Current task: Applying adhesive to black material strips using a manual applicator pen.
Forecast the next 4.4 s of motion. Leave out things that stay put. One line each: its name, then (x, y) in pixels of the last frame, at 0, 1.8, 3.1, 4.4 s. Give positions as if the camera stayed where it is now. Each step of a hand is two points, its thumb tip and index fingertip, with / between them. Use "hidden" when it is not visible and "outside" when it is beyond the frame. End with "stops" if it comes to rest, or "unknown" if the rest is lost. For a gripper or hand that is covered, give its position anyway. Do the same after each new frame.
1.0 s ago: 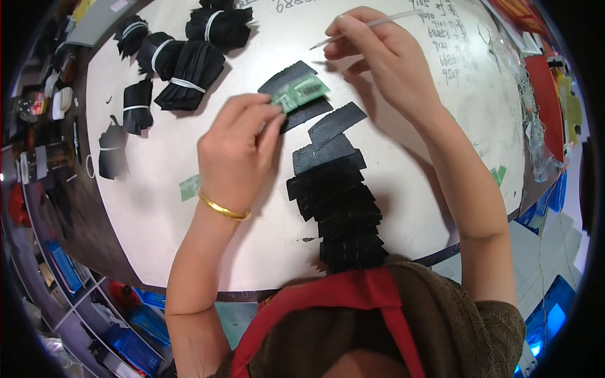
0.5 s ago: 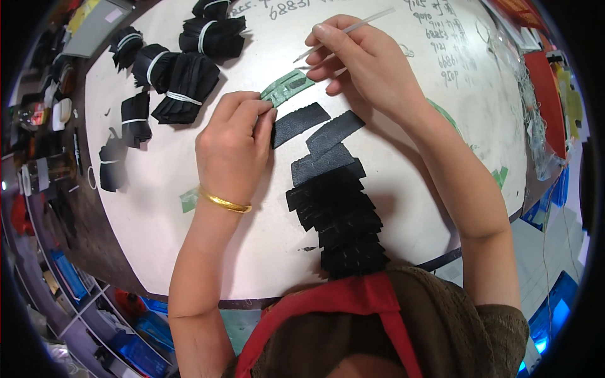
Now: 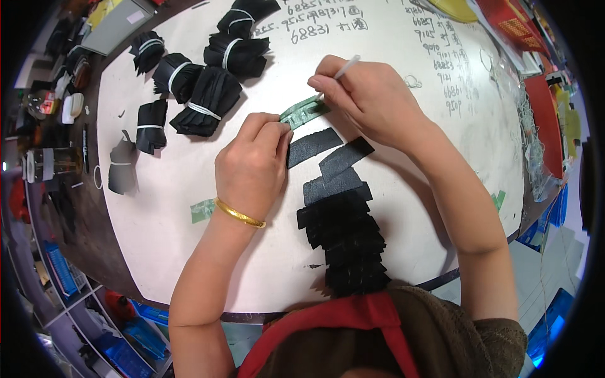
green plastic template: (304, 112) (210, 205) stops
thin white applicator pen: (338, 75) (373, 73) stops
left hand: (283, 134)/(282, 126) (181, 203)/(178, 192) (333, 295)/(340, 292) (334, 292)/(344, 292)
right hand: (307, 86)/(319, 83) (352, 138)/(351, 126) (372, 199)/(376, 179) (376, 285)/(383, 277)

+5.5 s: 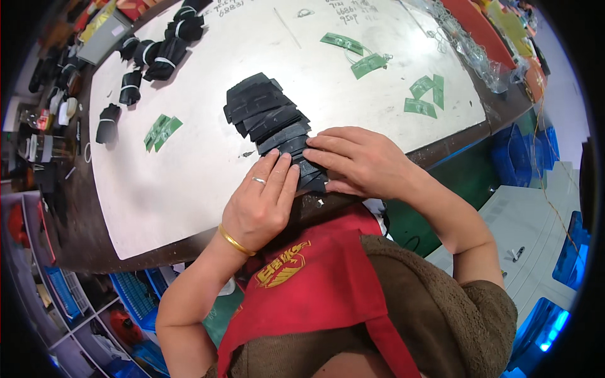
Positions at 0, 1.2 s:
bunch of overlapping black strips: (296, 159) (222, 194)
left hand: (288, 187)/(291, 166) (216, 182)/(231, 166)
right hand: (331, 186)/(307, 151) (257, 204)/(236, 186)

